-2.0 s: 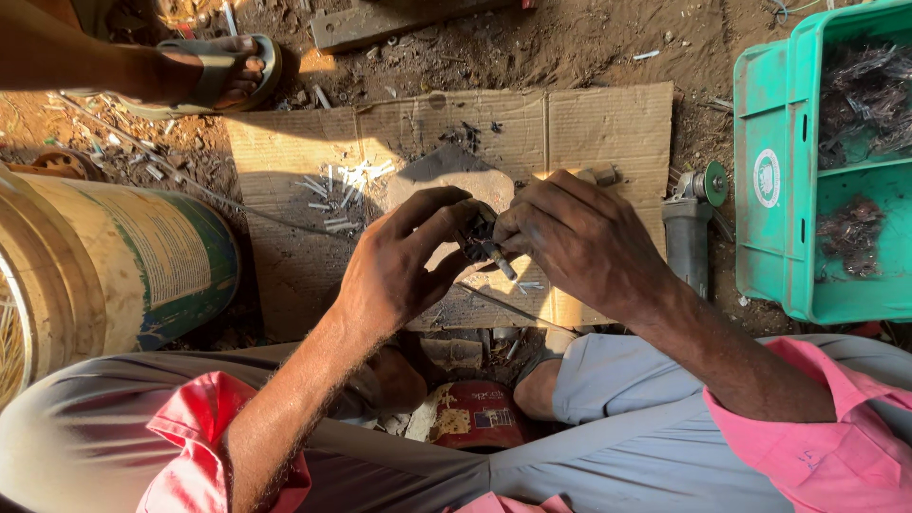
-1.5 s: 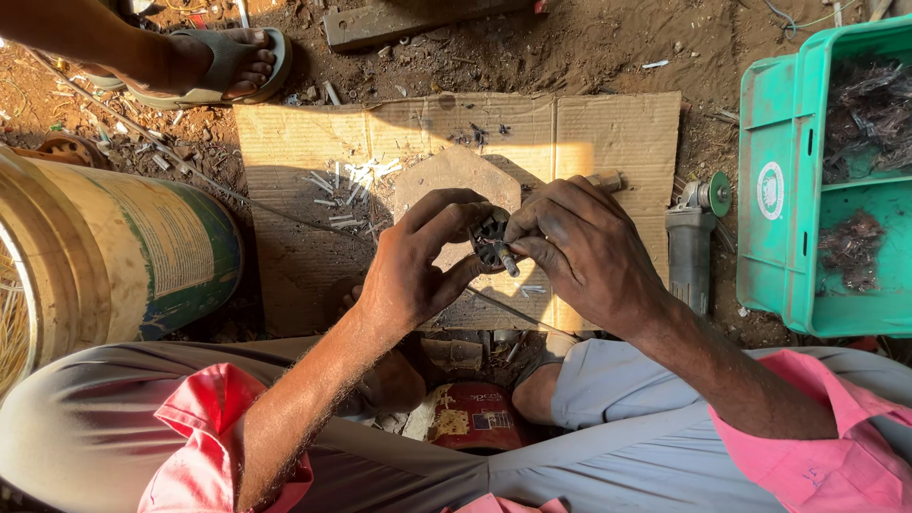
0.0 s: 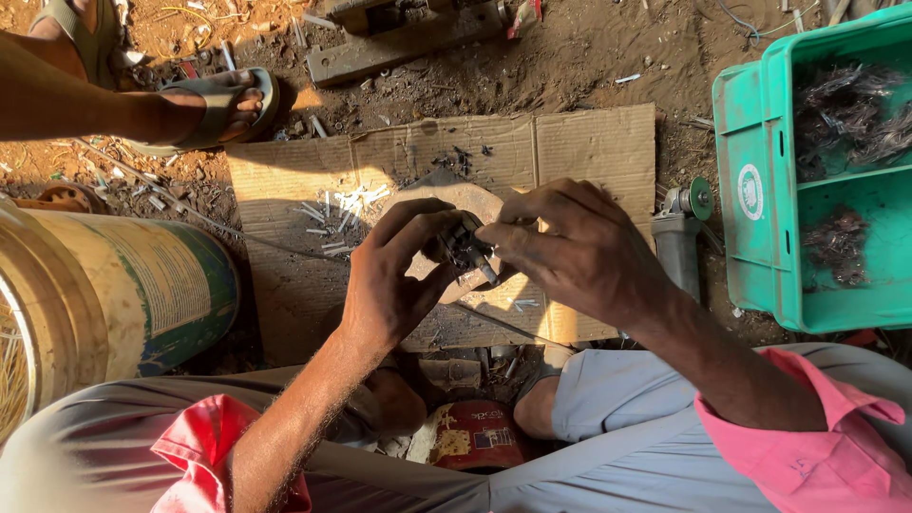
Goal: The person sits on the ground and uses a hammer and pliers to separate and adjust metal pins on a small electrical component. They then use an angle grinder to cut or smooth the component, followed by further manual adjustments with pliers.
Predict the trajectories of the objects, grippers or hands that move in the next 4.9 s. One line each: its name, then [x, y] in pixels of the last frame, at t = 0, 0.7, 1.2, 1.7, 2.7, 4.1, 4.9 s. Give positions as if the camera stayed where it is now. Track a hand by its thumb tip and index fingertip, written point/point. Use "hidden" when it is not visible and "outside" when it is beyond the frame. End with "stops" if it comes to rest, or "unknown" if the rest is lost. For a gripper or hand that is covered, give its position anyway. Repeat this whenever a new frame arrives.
small black motor armature with shaft: [465, 245] [473, 248] [476, 241] [472, 248] [475, 260] [477, 242] [468, 263]
left hand: [458, 265]/[457, 212] [468, 269]/[465, 219] [472, 270]/[466, 216] [461, 278]/[462, 225] [478, 287]/[463, 240] [481, 271]/[460, 230] [494, 288]/[476, 239]
right hand: [504, 265]/[487, 236] [510, 250]/[493, 234] [514, 242]/[507, 225] [516, 255]/[502, 239] [515, 258]/[496, 246] [509, 237]/[500, 214] [502, 271]/[482, 251]

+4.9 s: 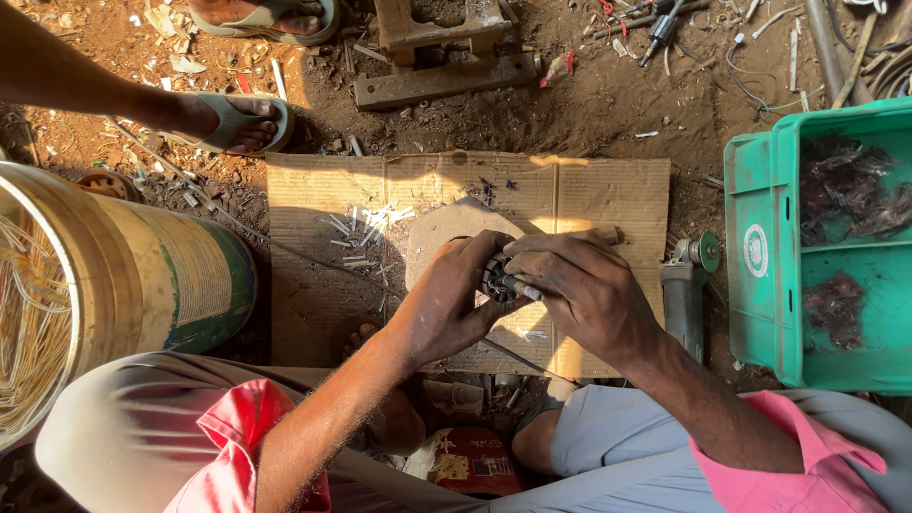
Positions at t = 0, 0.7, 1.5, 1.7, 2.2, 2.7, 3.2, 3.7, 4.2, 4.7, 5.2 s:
small black motor armature with shaft: [502, 278] [498, 293] [467, 259] [479, 262] [479, 256] [466, 251] [470, 259] [465, 267] [463, 269] [468, 266] [460, 262]
blue-handled pliers: hidden [630, 298] [630, 298] [633, 295] [640, 289] [697, 229] [597, 302] [548, 304] [530, 303] [561, 280] [586, 273]
left hand: [524, 303]/[511, 257] [481, 317]/[498, 266] [471, 276]/[465, 236] [476, 268]/[473, 235] [472, 261]/[473, 230] [462, 254]/[460, 221] [450, 239]/[458, 221] [446, 258]/[465, 232] [450, 252]/[455, 237] [445, 251]/[460, 229] [456, 262]/[465, 233]
right hand: [532, 288]/[518, 267] [541, 302]/[523, 278] [621, 300]/[622, 288] [627, 295]/[618, 285] [633, 299]/[648, 306] [704, 247]/[643, 214] [582, 317]/[564, 301] [554, 315]/[565, 309] [545, 320]/[539, 292] [556, 278]/[529, 304] [575, 281]/[585, 287]

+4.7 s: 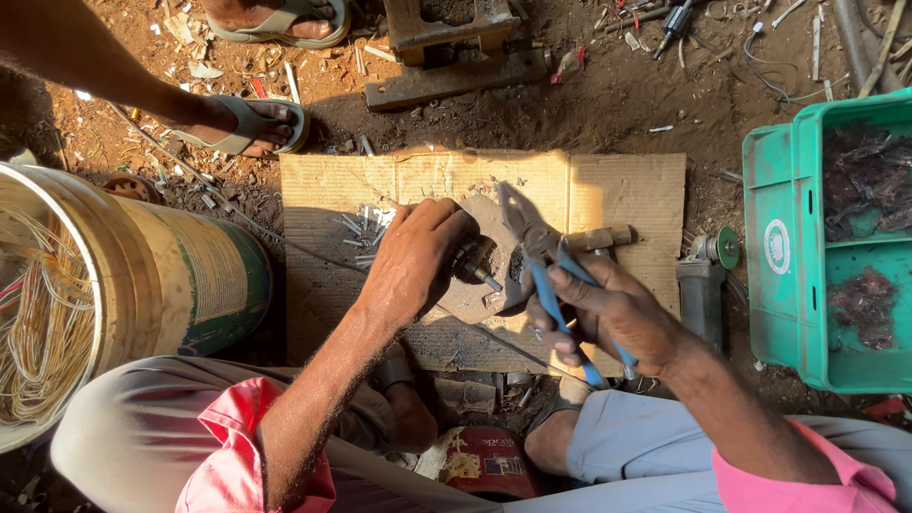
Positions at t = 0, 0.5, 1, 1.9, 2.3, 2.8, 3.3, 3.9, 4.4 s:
blue-handled pliers: [549, 264] [586, 263] [542, 280] [536, 282] [526, 284] [528, 275] [620, 250] [658, 234] [658, 234]
left hand: [448, 245]/[463, 222] [459, 255]/[467, 226] [456, 252]/[473, 231] [447, 260]/[467, 233] [433, 253]/[454, 235] [429, 248]/[451, 219] [437, 250]/[462, 222] [466, 266]/[468, 262] [480, 271]/[473, 262]
right hand: [558, 270]/[532, 296] [581, 274]/[592, 280] [562, 306]/[555, 270] [574, 311]/[552, 271] [566, 316]/[552, 279] [532, 310]/[534, 284] [614, 264]/[645, 233] outside outside

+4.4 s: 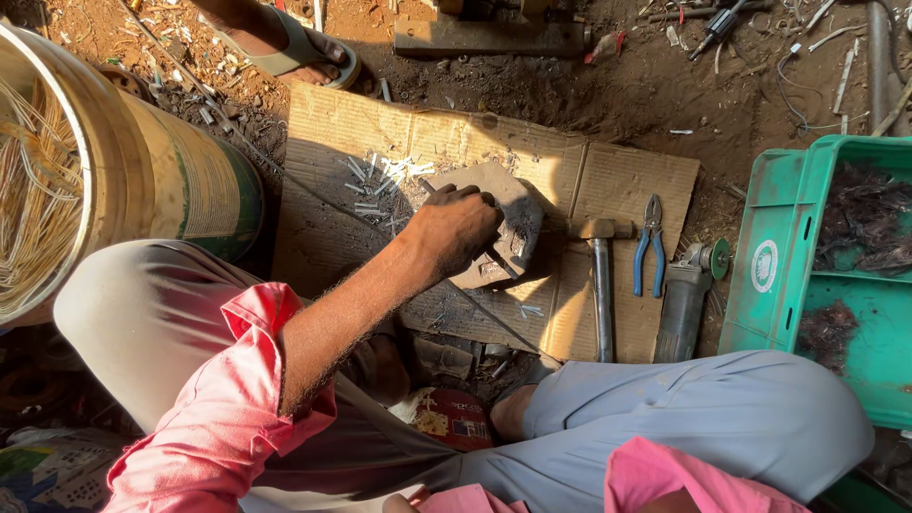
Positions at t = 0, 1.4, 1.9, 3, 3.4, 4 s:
small black motor armature with shaft: [479, 235] [477, 240] [512, 194] [497, 185] [498, 187] [499, 195]
left hand: [487, 238]/[481, 229] [443, 210]/[472, 206] [524, 220]/[510, 180] [506, 206]/[501, 162] [507, 205]/[506, 165] [503, 215]/[504, 173]
right hand: outside/[375, 505] outside [552, 151]/[554, 133] [519, 197]/[521, 200] [512, 206]/[521, 195] [520, 211]/[534, 198]

